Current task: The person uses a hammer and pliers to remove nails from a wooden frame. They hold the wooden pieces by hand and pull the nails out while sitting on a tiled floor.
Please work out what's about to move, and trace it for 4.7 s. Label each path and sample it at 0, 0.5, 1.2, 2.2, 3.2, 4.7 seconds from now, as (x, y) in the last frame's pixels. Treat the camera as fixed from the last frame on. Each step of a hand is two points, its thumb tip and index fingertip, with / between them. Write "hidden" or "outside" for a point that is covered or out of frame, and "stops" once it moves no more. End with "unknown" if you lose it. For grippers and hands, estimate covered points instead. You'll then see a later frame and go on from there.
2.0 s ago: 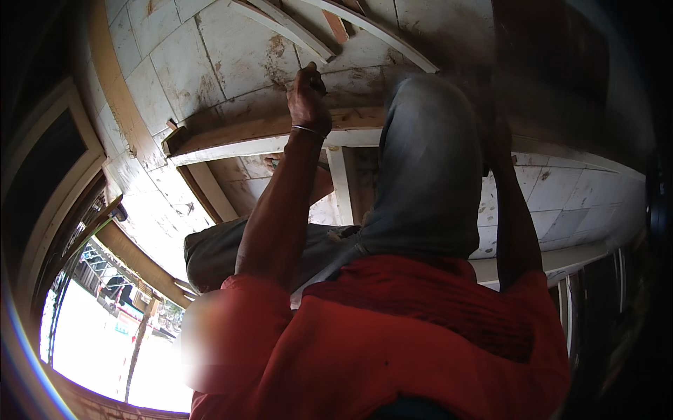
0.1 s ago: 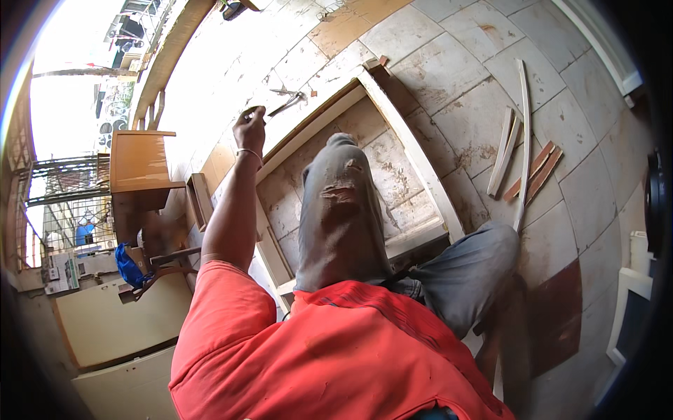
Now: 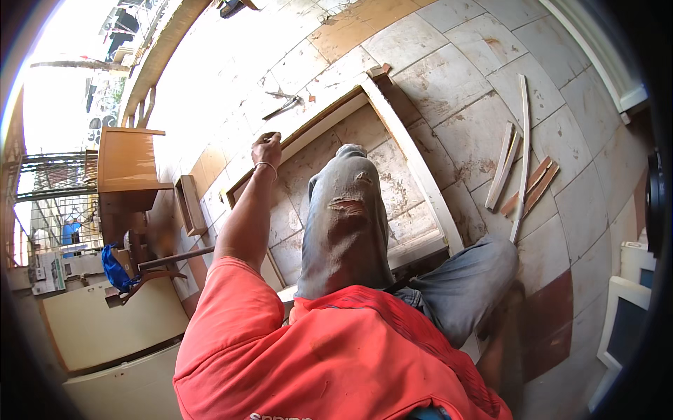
dark metal pincer pliers: (284, 104) (299, 103) (315, 42) (488, 199) (477, 209) (479, 218)
left hand: (278, 133)/(276, 133) (295, 116)/(295, 112) (308, 51)/(309, 45) (487, 186)/(489, 178) (477, 202)/(476, 197) (473, 218)/(469, 208)
right hand: (510, 299)/(515, 300) (516, 340)/(518, 344) (557, 238)/(562, 244) (525, 188)/(518, 193) (514, 189)/(502, 190) (516, 199)/(506, 193)

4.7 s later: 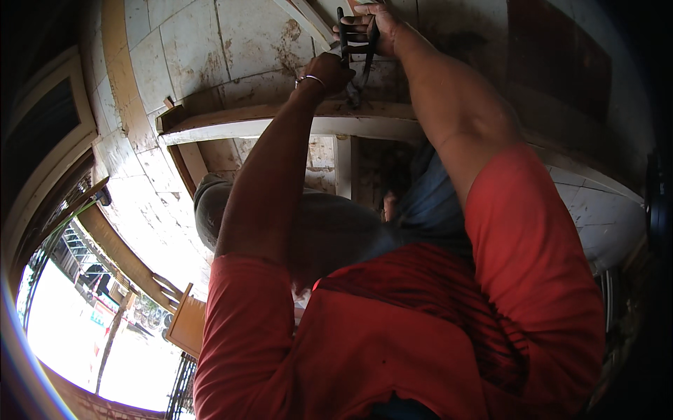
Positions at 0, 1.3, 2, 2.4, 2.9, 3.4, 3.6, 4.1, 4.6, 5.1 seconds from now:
dark metal pincer pliers: (355, 66) (349, 47) (353, 66) (345, 65) (365, 5) stops
claw hammer with wooden handle: (464, 47) (464, 47) (464, 47) (464, 47) (464, 47) (464, 47) (479, 36) (443, 7) (423, 0) (392, 15)
long thin metal nail punch: hidden hidden hidden hidden (330, 70) (351, 82) (352, 81) (357, 71) (351, 73) (354, 76)
left hand: (352, 73)/(340, 71) (349, 62)/(343, 61) (348, 76)/(339, 78) (336, 81)/(338, 80) (322, 42)/(329, 35) (355, 52)/(356, 40) (355, 50)/(355, 39) (366, 54)/(365, 54) (358, 52)/(358, 53) (359, 57)/(359, 59)
right hand: (353, 6)/(340, 17) outside outside/(334, 18) outside/(328, 14) outside (470, 85)/(480, 72) (476, 73)/(487, 61) (444, 24)/(454, 27) (419, 8)/outside (417, 23)/outside

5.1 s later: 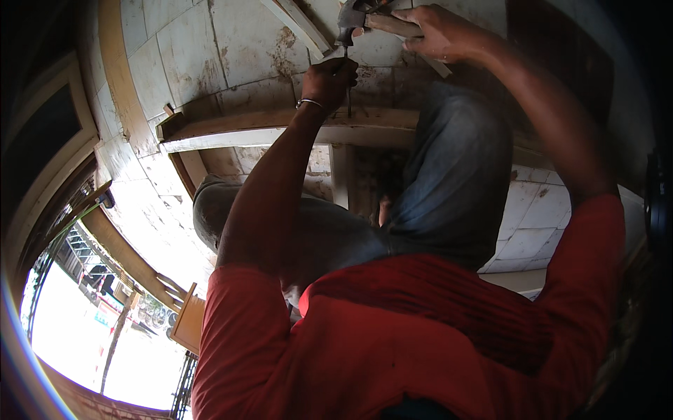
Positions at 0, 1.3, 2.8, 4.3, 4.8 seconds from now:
dark metal pincer pliers: (356, 12) (356, 12) (356, 12) (385, 8) (370, 66)
claw hammer with wooden handle: (383, 23) (462, 64) stops
long thin metal nail punch: (348, 84) (352, 80) (352, 133) hidden (477, 36)
left hand: (352, 65)/(353, 66) (250, 96)/(244, 102) (250, 103)/(241, 104) (249, 112)/(242, 108) (247, 109)/(240, 106)
right hand: (409, 30)/(398, 2) (349, 22)/(370, 21) (410, 121)/(391, 123) outside (407, 13)/(408, 40)

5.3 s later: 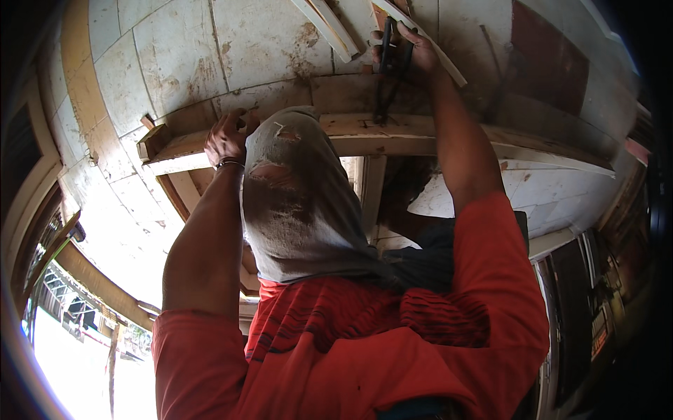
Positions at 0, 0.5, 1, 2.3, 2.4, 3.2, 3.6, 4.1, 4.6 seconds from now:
dark metal pincer pliers: (388, 77) (382, 81) (410, 70) (499, 97) (499, 97) (496, 111) hidden hidden hidden
claw hammer with wooden handle: (502, 86) (502, 86) (502, 86) (502, 86) (502, 86) (513, 67) (543, 113) (500, 335) (399, 375)
left hand: (253, 117)/(242, 114) (251, 119)/(240, 116) (251, 117)/(241, 113) (254, 120)/(245, 116) (254, 120)/(245, 116) (255, 126)/(247, 122) (255, 122)/(245, 117) (267, 103)/(247, 104) (251, 75)/(228, 79)
right hand: (402, 24)/(376, 36) (391, 28)/(372, 50) outside/(416, 12) (518, 46)/(516, 62) (511, 50)/(513, 60) (496, 85)/(504, 88) (528, 66)/(520, 67) (532, 298)/(536, 301) (433, 371)/(437, 375)

